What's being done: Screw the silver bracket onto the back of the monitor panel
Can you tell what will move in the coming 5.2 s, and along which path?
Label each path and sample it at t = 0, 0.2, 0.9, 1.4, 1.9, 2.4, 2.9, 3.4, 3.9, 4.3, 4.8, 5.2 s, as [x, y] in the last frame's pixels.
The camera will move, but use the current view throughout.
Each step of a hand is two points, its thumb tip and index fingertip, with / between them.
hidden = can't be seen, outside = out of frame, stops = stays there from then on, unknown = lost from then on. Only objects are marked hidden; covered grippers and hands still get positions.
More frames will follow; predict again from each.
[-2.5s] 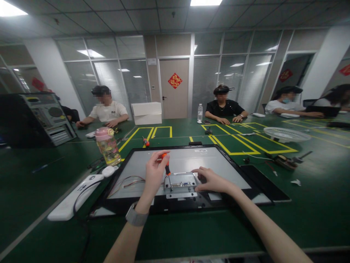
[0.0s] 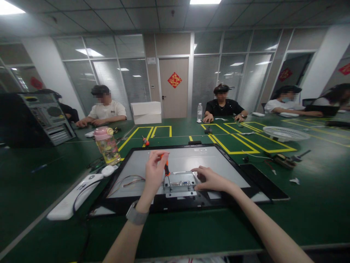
orange and black screwdriver: [166, 169] [166, 169] [166, 170] [166, 170] [166, 170] [168, 169] [171, 166] [180, 170] [183, 172] [185, 172] stops
left hand: [165, 154]/[168, 155] [162, 153]/[166, 151] [166, 155]/[168, 152] [162, 153]/[167, 150] [163, 154]/[167, 148] [170, 158]/[171, 149] [170, 156]/[165, 146] [179, 162]/[174, 153] [183, 165]/[179, 156] [185, 167]/[182, 158] [185, 167]/[183, 157] [188, 170]/[190, 161]

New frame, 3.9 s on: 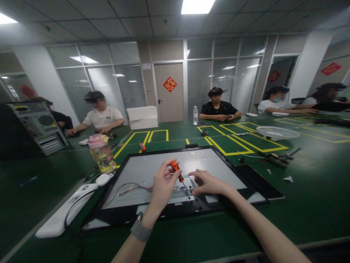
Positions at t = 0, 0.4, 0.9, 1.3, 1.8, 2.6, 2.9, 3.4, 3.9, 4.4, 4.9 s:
left hand: [180, 170]/[175, 161] [181, 171]/[178, 162] [181, 172]/[179, 161] [184, 174]/[186, 165] [173, 165]/[177, 165] [174, 166]/[177, 160] [171, 164]/[176, 160] [173, 168]/[178, 164] [176, 167]/[176, 165] [172, 168]/[176, 165] [169, 167]/[176, 160]

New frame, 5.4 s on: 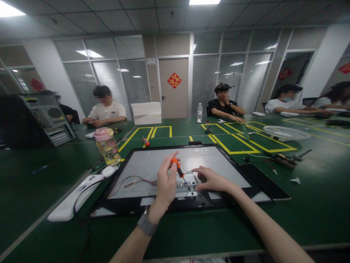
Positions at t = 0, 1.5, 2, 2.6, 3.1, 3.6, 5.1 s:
left hand: [174, 162]/[178, 154] [176, 162]/[181, 159] [177, 163]/[180, 160] [185, 168]/[182, 161] [180, 164]/[181, 160] [174, 160]/[179, 155] [178, 162]/[181, 159]

